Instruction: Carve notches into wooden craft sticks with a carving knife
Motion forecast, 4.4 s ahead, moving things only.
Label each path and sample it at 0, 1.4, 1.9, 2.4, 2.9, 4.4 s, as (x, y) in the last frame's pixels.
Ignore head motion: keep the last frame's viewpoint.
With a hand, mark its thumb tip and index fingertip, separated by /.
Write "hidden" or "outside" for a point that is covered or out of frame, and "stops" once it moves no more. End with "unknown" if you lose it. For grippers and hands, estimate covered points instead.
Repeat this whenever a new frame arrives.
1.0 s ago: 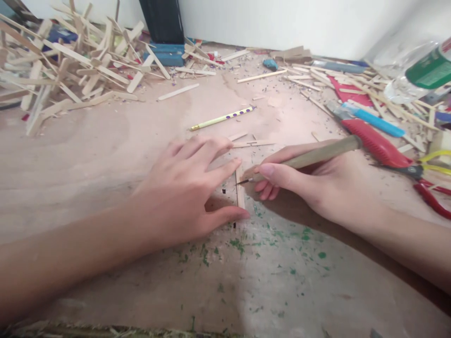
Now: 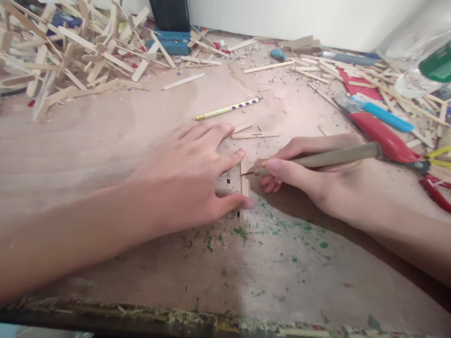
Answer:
carving knife with olive handle: (315, 161) (313, 154) (317, 162) (316, 159) (311, 158) (323, 149)
right hand: (243, 169)/(263, 179) (250, 160)/(266, 176) (252, 165)/(272, 183) (262, 161)/(269, 178) (257, 164)/(265, 179) (261, 156)/(277, 172)

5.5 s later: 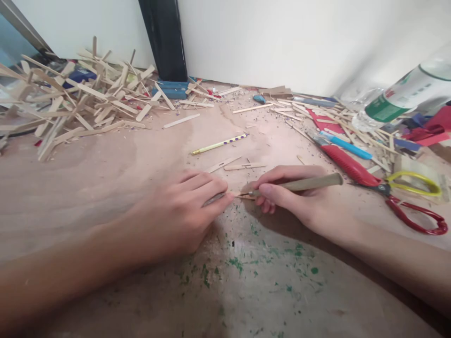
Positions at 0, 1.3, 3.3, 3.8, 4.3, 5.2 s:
carving knife with olive handle: (293, 186) (294, 186) hidden hidden (318, 139) (258, 193)
wooden craft stick: (236, 195) (236, 196) hidden hidden (242, 151) (227, 228)
left hand: (212, 204)/(233, 199) (229, 207)/(231, 201) unknown
right hand: (250, 187)/(253, 193) (244, 186)/(259, 200) unknown

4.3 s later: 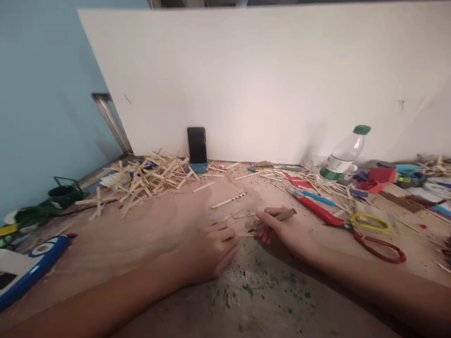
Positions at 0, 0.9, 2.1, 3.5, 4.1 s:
carving knife with olive handle: (283, 198) (253, 233) (269, 240) (316, 198) (273, 198)
wooden craft stick: (242, 207) (237, 264) (246, 252) (260, 203) (245, 207)
left hand: (238, 252)/(235, 250) (237, 247)/(236, 247) (238, 244)/(236, 247) (239, 247)/(244, 227) (240, 252)/(236, 245)
right hand: (250, 220)/(249, 217) (244, 215)/(254, 235) (246, 217)/(257, 239) (264, 206)/(256, 201) (264, 232)/(260, 236)

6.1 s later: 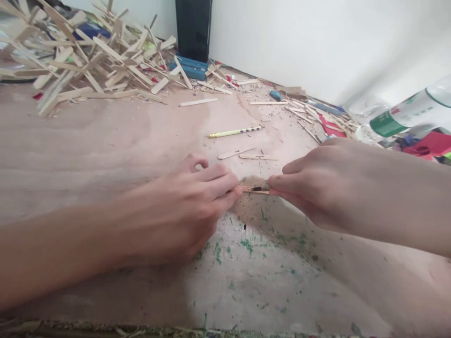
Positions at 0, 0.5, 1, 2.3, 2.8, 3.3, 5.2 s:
carving knife with olive handle: (282, 189) hidden hidden (297, 188) (288, 188) (279, 187) hidden
wooden craft stick: (249, 192) (253, 189) (250, 190) (250, 188) (249, 188) (251, 189) (251, 209)
left hand: (215, 206)/(238, 198) (227, 205)/(238, 197) (233, 208)/(235, 199) (228, 207)/(235, 202) (225, 207)/(238, 199) (224, 210)/(236, 200) (224, 203)/(245, 208)

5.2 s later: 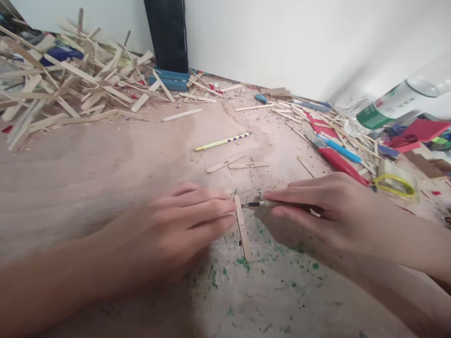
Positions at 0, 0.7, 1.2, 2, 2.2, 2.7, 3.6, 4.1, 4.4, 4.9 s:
carving knife with olive handle: hidden hidden (293, 239) (283, 236) (281, 233) (277, 233) (283, 233) (287, 234) (284, 234) (279, 235)
wooden craft stick: (242, 228) (235, 236) (236, 233) (237, 234) (239, 233) stops
left hand: (213, 225)/(237, 226) (211, 239)/(221, 253) (241, 255)/(239, 207) (241, 259)/(241, 203) stops

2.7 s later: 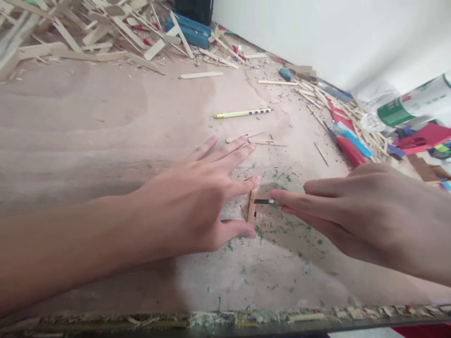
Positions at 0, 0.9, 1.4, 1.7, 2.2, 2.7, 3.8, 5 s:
carving knife with olive handle: (300, 207) (308, 207) (314, 207) (309, 208) (303, 209) (304, 209) (306, 209) (298, 207)

